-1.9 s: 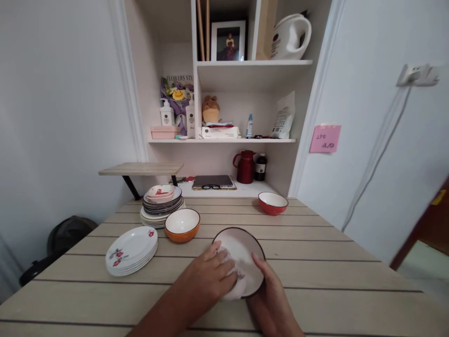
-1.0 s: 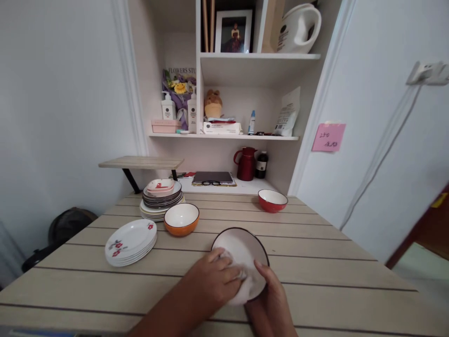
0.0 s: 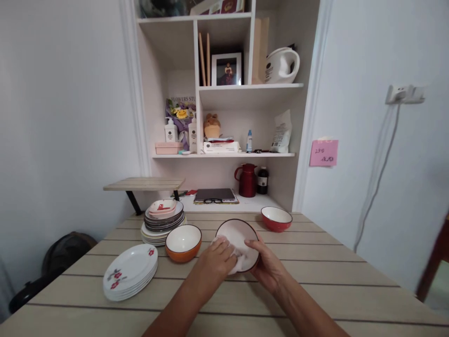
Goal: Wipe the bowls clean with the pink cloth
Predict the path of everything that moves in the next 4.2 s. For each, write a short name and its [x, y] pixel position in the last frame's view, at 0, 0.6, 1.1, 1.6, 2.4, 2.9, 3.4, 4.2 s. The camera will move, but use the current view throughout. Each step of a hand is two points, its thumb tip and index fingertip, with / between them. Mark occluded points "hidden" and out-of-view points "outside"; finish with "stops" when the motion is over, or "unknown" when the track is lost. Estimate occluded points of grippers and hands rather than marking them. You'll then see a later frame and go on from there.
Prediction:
orange bowl with white interior: [237, 245] [232, 230] [231, 240] [230, 236] [234, 238] [238, 240] [240, 246] [243, 249]
pink cloth: [234, 256] [238, 242] [234, 251] [235, 249] [238, 252] [244, 254] [237, 251] [244, 256]
left hand: [234, 261]/[238, 258] [237, 248]/[245, 239] [231, 258]/[234, 253] [232, 258]/[240, 250] [231, 257]/[239, 250] [237, 263]/[247, 257] [234, 259]/[239, 255] [239, 267]/[245, 263]
right hand: [245, 241]/[245, 226] [237, 230]/[234, 233] [239, 234]/[235, 223] [239, 237]/[238, 226] [243, 239]/[244, 221] [246, 228]/[241, 223] [246, 234]/[246, 223] [246, 233]/[241, 227]

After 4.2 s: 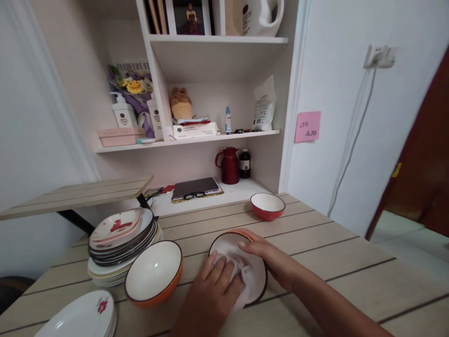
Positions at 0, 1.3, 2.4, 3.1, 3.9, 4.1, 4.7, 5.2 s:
orange bowl with white interior: [239, 266] [232, 269] [218, 269] [225, 271] [230, 283] [228, 279] [225, 275] [235, 264]
pink cloth: [239, 270] [242, 283] [235, 289] [232, 297] [231, 292] [233, 298] [240, 296] [230, 272]
left hand: [235, 289]/[241, 279] [239, 295]/[244, 286] [238, 302]/[241, 282] [231, 313]/[239, 296] [231, 304]/[232, 289] [237, 313]/[236, 295] [235, 306]/[244, 289] [202, 285]/[205, 263]
right hand: [240, 244]/[230, 232] [236, 256]/[224, 237] [231, 267]/[225, 244] [234, 277]/[227, 243] [239, 275]/[232, 238] [238, 282]/[230, 243] [241, 266]/[232, 237] [245, 260]/[233, 253]

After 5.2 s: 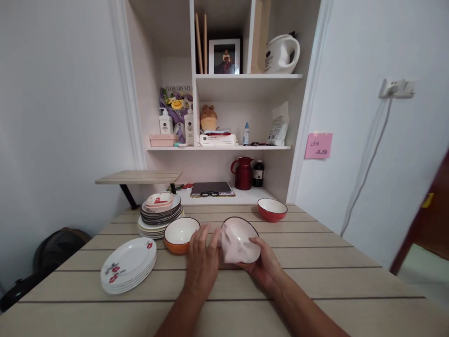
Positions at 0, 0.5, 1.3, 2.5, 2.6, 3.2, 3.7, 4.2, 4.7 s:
orange bowl with white interior: [239, 242] [235, 241] [229, 243] [230, 250] [231, 250] [234, 248] stops
pink cloth: [235, 246] [234, 243] [228, 246] [230, 247] [230, 246] [237, 240] [257, 230] stops
left hand: [214, 245]/[219, 230] [226, 253]/[215, 229] [221, 250]/[211, 227] [225, 252]/[218, 232] [226, 254]/[215, 229] [228, 266]/[237, 257] [225, 258]/[232, 265] [231, 270]/[230, 267] [230, 270]/[234, 256]
right hand: [247, 239]/[239, 235] [242, 240]/[236, 235] [237, 250]/[237, 237] [233, 258]/[226, 246] [232, 259]/[228, 253] [241, 248]/[240, 239] [258, 229]/[261, 224] [262, 233]/[263, 221] [259, 234]/[258, 222]

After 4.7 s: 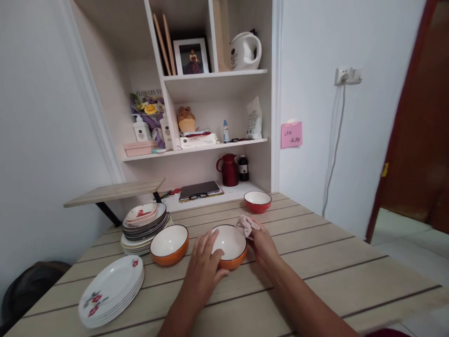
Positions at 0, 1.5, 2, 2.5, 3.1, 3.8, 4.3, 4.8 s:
pink cloth: [245, 226] [235, 228] [226, 231] [239, 226] [225, 241] [244, 229] [232, 234] [222, 249]
left hand: [223, 272]/[224, 257] [230, 254]/[228, 248] [229, 257]/[227, 253] [232, 262]/[232, 253] [229, 258]/[229, 260] [236, 271]/[238, 264] [235, 263]/[234, 261] [238, 265]/[234, 254]
right hand: [245, 230]/[243, 218] [230, 231]/[226, 222] [228, 234]/[220, 229] [235, 225]/[237, 218] [220, 248]/[223, 235] [236, 226]/[238, 224] [226, 239]/[225, 225] [222, 252]/[215, 240]

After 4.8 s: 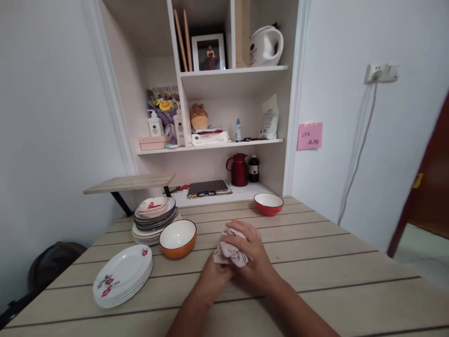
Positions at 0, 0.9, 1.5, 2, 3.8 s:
orange bowl with white interior: [230, 249] [241, 253] [236, 246] [237, 247] [238, 252]
pink cloth: [231, 248] [248, 231] [234, 249] [240, 234] [250, 226]
left hand: [246, 266]/[243, 254] [250, 280]/[251, 258] [242, 260]/[240, 260] [242, 255]/[240, 254] [252, 281]/[252, 250]
right hand: [231, 251]/[224, 238] [247, 227]/[247, 230] [235, 250]/[233, 237] [237, 237]/[242, 220] [242, 225]/[243, 227]

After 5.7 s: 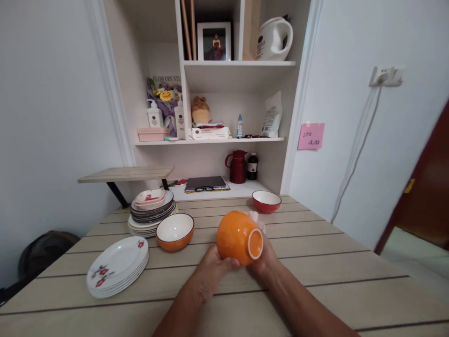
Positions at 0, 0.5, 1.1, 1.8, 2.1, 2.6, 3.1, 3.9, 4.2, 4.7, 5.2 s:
orange bowl with white interior: [239, 238] [230, 237] [232, 244] [231, 245] [232, 247] [227, 245] [233, 247] [224, 245] [220, 242] [229, 246] [227, 243]
pink cloth: [257, 222] [249, 220] [234, 234] [239, 228] [249, 220] [248, 220] [248, 222] [244, 222] [243, 230] [239, 228] [240, 220]
left hand: [241, 263]/[242, 245] [236, 255]/[235, 241] [243, 265]/[241, 250] [243, 264]/[240, 248] [229, 255]/[233, 239] [221, 244]/[222, 227] [230, 258]/[233, 242] [219, 243]/[220, 226] [214, 237]/[214, 224] [232, 258]/[232, 237] [226, 251]/[227, 232]
right hand: [247, 221]/[244, 227] [246, 223]/[245, 211] [232, 243]/[224, 230] [235, 237]/[229, 224] [245, 221]/[241, 217] [240, 226]/[240, 220] [240, 228]/[237, 220] [239, 228]/[246, 227] [237, 228]/[242, 230] [239, 236]/[231, 231] [238, 226]/[235, 220]

